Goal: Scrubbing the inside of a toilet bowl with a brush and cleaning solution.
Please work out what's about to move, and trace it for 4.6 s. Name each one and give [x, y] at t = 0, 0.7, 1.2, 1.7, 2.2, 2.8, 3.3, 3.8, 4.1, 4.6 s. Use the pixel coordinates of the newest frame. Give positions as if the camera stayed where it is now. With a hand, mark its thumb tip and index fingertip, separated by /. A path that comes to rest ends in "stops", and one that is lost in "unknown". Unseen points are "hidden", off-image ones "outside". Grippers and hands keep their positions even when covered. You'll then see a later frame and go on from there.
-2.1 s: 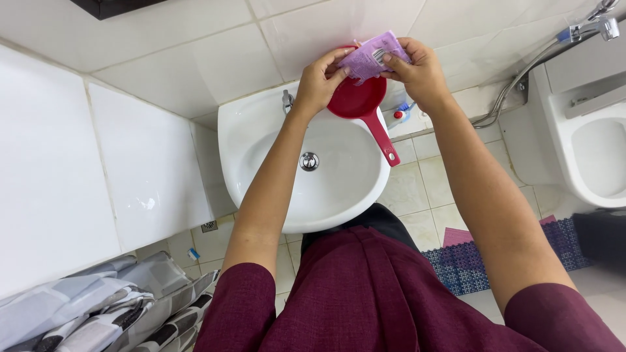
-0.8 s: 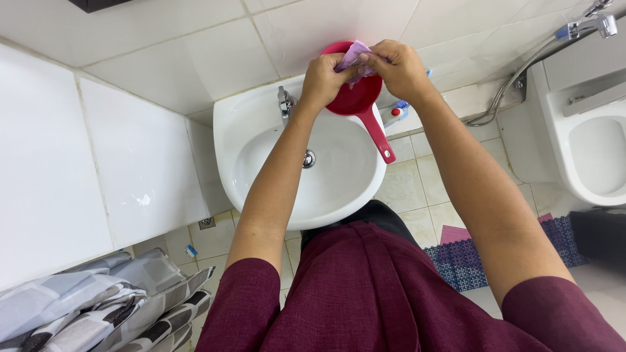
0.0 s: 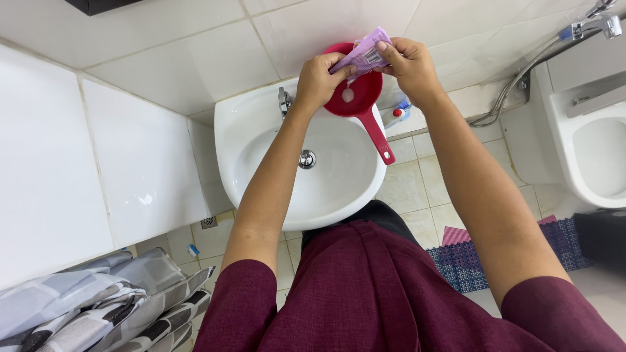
purple detergent sachet: [365, 53] [376, 52] [383, 58] [385, 51] [376, 76] [370, 81] [378, 81] [377, 79] [377, 79] [373, 103]
left hand: [356, 68]/[352, 69] [360, 57]/[357, 54] [376, 48]/[378, 41] [360, 33]/[358, 17] [344, 88]/[343, 84] [339, 111]/[343, 91] [340, 108]/[350, 72] [342, 98]/[337, 97] [338, 88]/[332, 86] [327, 111]/[339, 81]
right hand: [380, 43]/[371, 51] [400, 44]/[389, 52] [397, 63]/[405, 43] [398, 45]/[394, 45] [391, 58]/[386, 59] [371, 65]/[375, 66] [379, 64]/[375, 67] [381, 61]/[377, 64] [382, 63]/[381, 66] [387, 93]/[384, 95]

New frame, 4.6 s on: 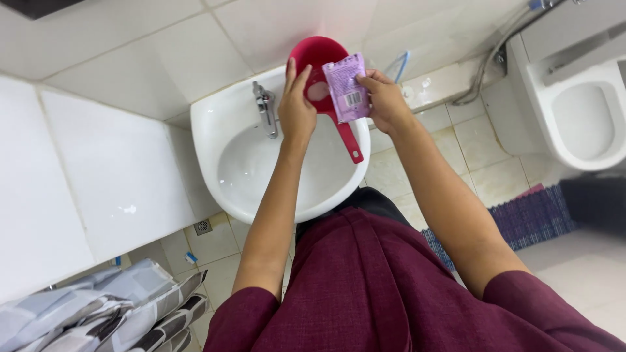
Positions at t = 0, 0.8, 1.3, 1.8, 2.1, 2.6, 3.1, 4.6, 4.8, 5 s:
purple detergent sachet: [347, 88] [427, 184] [497, 287] outside outside outside [601, 321] [388, 136] [352, 112] [318, 81]
red plastic water dipper: [319, 74] [428, 161] [523, 289] outside outside outside [585, 337] [360, 163] [327, 159] [297, 164]
left hand: [302, 101]/[310, 69] [384, 162]/[406, 122] [469, 250]/[519, 240] outside outside [609, 335]/outside [528, 294]/[572, 281] [329, 159]/[327, 129] [301, 160]/[288, 132] [275, 175]/[255, 153]
right hand: [360, 76]/[358, 78] [452, 183]/[449, 181] [524, 309]/[525, 299] outside outside outside outside [405, 136]/[405, 128] [366, 94]/[362, 89] [321, 61]/[318, 60]

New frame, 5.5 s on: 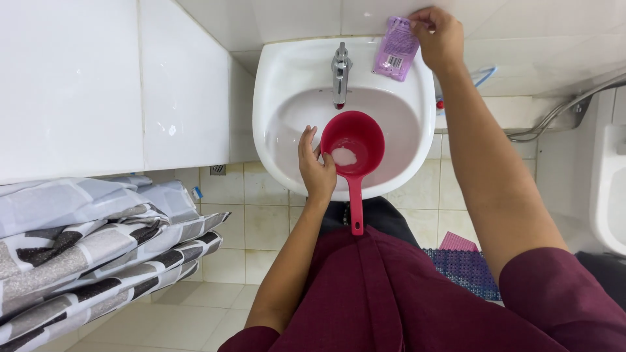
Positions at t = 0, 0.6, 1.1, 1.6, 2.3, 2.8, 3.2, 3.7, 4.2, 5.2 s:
red plastic water dipper: [352, 144] [355, 138] [342, 124] [337, 120] stops
left hand: [325, 153]/[315, 127] [330, 147]/[320, 121] [327, 141]/[312, 118] [341, 120]/[349, 117] [338, 111]/[343, 107] [338, 112]/[345, 113] [338, 124]/[339, 120] [342, 114]/[343, 117] [337, 107]/[346, 110] [336, 104]/[340, 105]
right hand: [410, 25]/[410, 22] [374, 139]/[389, 127] [359, 132]/[376, 110] [338, 71]/[338, 62] [348, 109]/[347, 111] [347, 111]/[344, 108] [360, 141]/[360, 138] [359, 123]/[354, 121] [339, 116]/[334, 114] [342, 112]/[335, 108]

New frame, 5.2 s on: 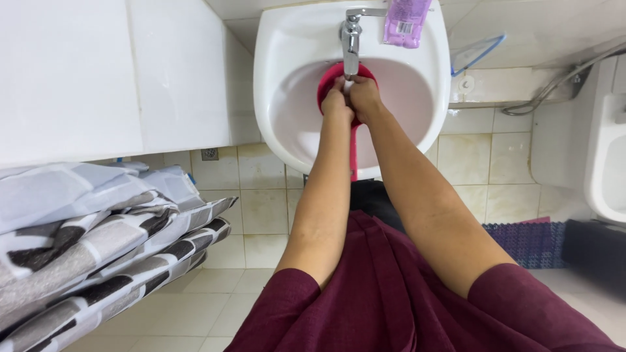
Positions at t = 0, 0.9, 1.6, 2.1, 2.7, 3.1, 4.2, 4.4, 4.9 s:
red plastic water dipper: [348, 90] [348, 90] [348, 90] [348, 90] [348, 90] [347, 105] [334, 113] [329, 117] [326, 121]
chrome faucet lever: [370, 12] [370, 12] [370, 12] [370, 12] [349, 19] [347, 26] stops
left hand: [339, 77]/[343, 79] [337, 86]/[344, 84] [340, 85]/[346, 85] [341, 91]/[346, 88] [337, 84]/[343, 82] [337, 83]/[337, 96] [340, 150]/[331, 150] [335, 156]/[325, 155] [330, 158]/[324, 157]
right hand: [348, 85]/[341, 82] [353, 83]/[345, 89] [352, 89]/[346, 91] [362, 89]/[357, 88] [366, 17]/[365, 30] [350, 106]/[355, 90] [339, 122]/[336, 117] [331, 126]/[327, 123] [328, 129]/[322, 126]

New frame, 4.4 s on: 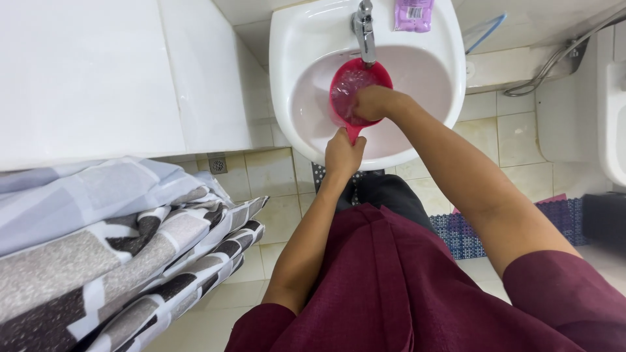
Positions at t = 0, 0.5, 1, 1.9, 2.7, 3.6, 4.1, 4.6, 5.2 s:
right hand: [352, 111]/[347, 110] [350, 114]/[342, 114] [359, 107]/[361, 105] [358, 106]/[358, 107] [344, 107]/[340, 105] [357, 117]/[353, 118] [356, 107]/[357, 104] [354, 117]/[351, 117] [397, 74]/[390, 68]

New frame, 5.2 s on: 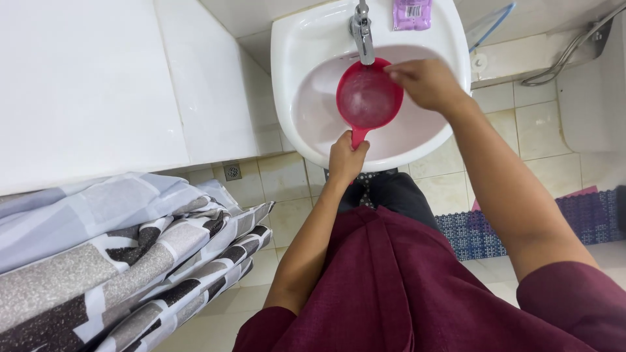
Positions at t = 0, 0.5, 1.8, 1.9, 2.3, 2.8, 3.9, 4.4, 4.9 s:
right hand: [395, 75]/[388, 70] [358, 3]/[360, 5] [362, 115]/[359, 114] [362, 117]/[359, 116] [364, 113]/[363, 112] [350, 106]/[353, 100] [358, 110]/[362, 107] [360, 110]/[359, 101] [356, 114]/[352, 99]

